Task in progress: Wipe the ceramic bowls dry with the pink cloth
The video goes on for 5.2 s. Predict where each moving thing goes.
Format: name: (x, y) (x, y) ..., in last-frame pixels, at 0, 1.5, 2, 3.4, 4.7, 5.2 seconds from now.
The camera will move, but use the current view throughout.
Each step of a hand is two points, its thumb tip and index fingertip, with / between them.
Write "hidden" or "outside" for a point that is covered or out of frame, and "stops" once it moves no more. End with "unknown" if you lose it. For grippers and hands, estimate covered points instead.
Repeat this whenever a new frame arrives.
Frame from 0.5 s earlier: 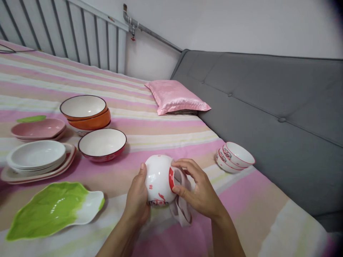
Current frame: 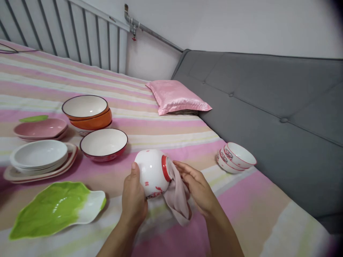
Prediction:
white ceramic bowl with red base: (153, 172) (154, 171) (161, 172) (156, 174) (152, 176) (154, 177)
pink cloth: (177, 194) (175, 200) (180, 196) (186, 182) (174, 210) (175, 212)
left hand: (137, 160)/(152, 163) (151, 169)/(147, 198) (159, 175)/(153, 202) (136, 161)/(147, 155) (139, 162)/(155, 156) (141, 164)/(157, 158)
right hand: (181, 173)/(173, 161) (172, 176)/(175, 172) (178, 172)/(181, 170) (195, 163)/(198, 163) (166, 189)/(157, 167) (169, 181)/(159, 165)

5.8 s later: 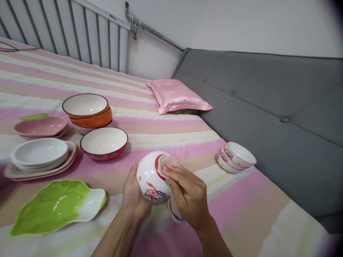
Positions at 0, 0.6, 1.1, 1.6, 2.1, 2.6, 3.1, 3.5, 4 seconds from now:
white ceramic bowl with red base: (154, 176) (158, 179) (155, 177) (157, 174) (162, 176) (160, 178) stops
pink cloth: (175, 207) (178, 208) (178, 205) (185, 183) (182, 195) (181, 205) (181, 210) (183, 203) (182, 199)
left hand: (141, 162)/(157, 157) (146, 161)/(161, 157) (139, 162)/(156, 158) (140, 160)/(151, 155) (149, 161)/(161, 162) (149, 160)/(159, 157) (153, 162)/(163, 160) (155, 162)/(165, 160) (151, 162)/(161, 159)
right hand: (170, 179)/(161, 171) (177, 173)/(168, 164) (179, 177)/(168, 172) (196, 159)/(193, 160) (183, 165)/(177, 162) (180, 177)/(169, 176) (184, 178)/(170, 181) (186, 173)/(175, 174) (184, 168)/(179, 162)

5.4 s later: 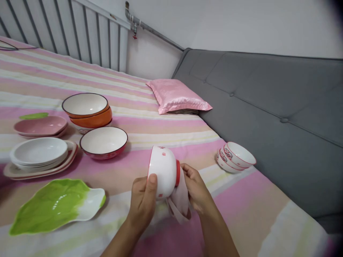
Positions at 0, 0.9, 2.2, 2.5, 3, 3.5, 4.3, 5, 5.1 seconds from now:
white ceramic bowl with red base: (163, 171) (160, 167) (150, 175) (153, 172) (167, 174) (157, 171) (157, 174) (154, 173) (153, 173)
pink cloth: (181, 198) (179, 197) (169, 196) (172, 194) (184, 188) (185, 186) (181, 201) (178, 196) (178, 196)
left hand: (156, 172)/(152, 199) (157, 176)/(153, 199) (138, 160)/(150, 156) (144, 161)/(151, 184) (164, 177)/(154, 200) (146, 162)/(149, 187) (144, 160)/(156, 157) (137, 159)/(148, 153) (136, 159)/(148, 154)
right hand: (174, 169)/(174, 168) (168, 172)/(166, 172) (169, 174)/(165, 170) (172, 171)/(172, 173) (182, 164)/(185, 166) (196, 159)/(202, 160) (175, 173)/(176, 161) (180, 170)/(176, 158) (180, 171)/(176, 160)

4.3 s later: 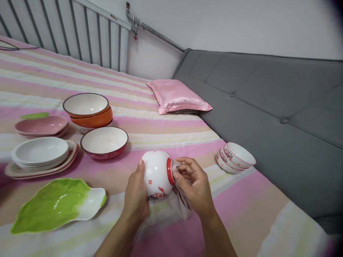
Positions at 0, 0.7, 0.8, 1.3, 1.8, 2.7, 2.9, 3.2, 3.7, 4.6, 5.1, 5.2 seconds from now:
pink cloth: (181, 201) (178, 196) (179, 196) (177, 200) (179, 193) (178, 196) (178, 194) (177, 196) (179, 193) (176, 199) (177, 205) (178, 205)
left hand: (145, 160)/(156, 158) (137, 159)/(149, 154) (136, 159)/(148, 154) (141, 159)/(155, 154) (137, 159)/(151, 154) (137, 160)/(151, 154) (137, 160)/(152, 155) (142, 160)/(157, 156) (138, 160)/(152, 155) (140, 160)/(156, 156) (147, 160)/(159, 158) (147, 161)/(159, 158)
right hand: (175, 173)/(176, 162) (180, 170)/(177, 158) (180, 171)/(176, 160) (173, 174)/(170, 156) (178, 172)/(173, 159) (177, 172)/(171, 158) (181, 173)/(170, 162) (174, 175)/(166, 159) (183, 172)/(173, 160) (174, 174)/(172, 154) (171, 186)/(164, 163) (171, 184)/(166, 162)

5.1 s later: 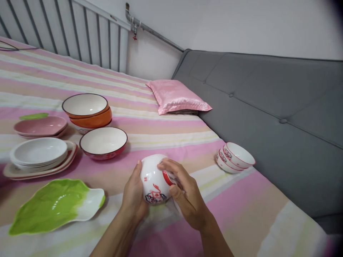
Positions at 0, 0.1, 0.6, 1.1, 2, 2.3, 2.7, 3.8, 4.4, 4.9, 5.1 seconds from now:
white ceramic bowl with red base: (156, 179) (156, 179) (161, 181) (159, 178) (149, 172) (149, 172) (149, 171) (164, 176) (165, 185) (172, 190) (169, 186)
pink cloth: (175, 206) (176, 206) (180, 205) (179, 199) (174, 191) (173, 191) (170, 187) (183, 190) (202, 175) (186, 170) (188, 192)
left hand: (146, 161)/(158, 158) (146, 161)/(158, 159) (151, 162)/(161, 161) (146, 161)/(156, 157) (133, 159)/(146, 153) (133, 159)/(146, 153) (137, 158)/(151, 171) (158, 165)/(157, 188) (165, 171)/(165, 185) (176, 183)/(164, 188) (168, 172)/(163, 175)
right hand: (170, 186)/(163, 164) (170, 184)/(165, 162) (178, 175)/(172, 159) (181, 174)/(180, 152) (171, 174)/(176, 156) (170, 175)/(175, 157) (168, 175)/(172, 158) (188, 162)/(188, 160) (229, 162)/(229, 160) (185, 167)/(185, 165) (183, 168)/(183, 160)

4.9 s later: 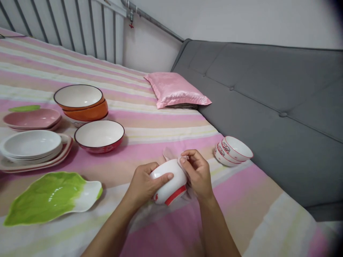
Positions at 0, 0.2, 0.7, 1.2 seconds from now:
white ceramic bowl with red base: (169, 182) (166, 178) (161, 179) (162, 183)
pink cloth: (183, 163) (185, 184) (183, 187) (176, 170)
left hand: (173, 175)/(161, 180) (164, 164)/(159, 167) (150, 159)/(150, 172) (155, 160)/(148, 177)
right hand: (182, 159)/(182, 158) (180, 161)/(180, 153) (176, 159)/(174, 158) (169, 168)/(164, 168)

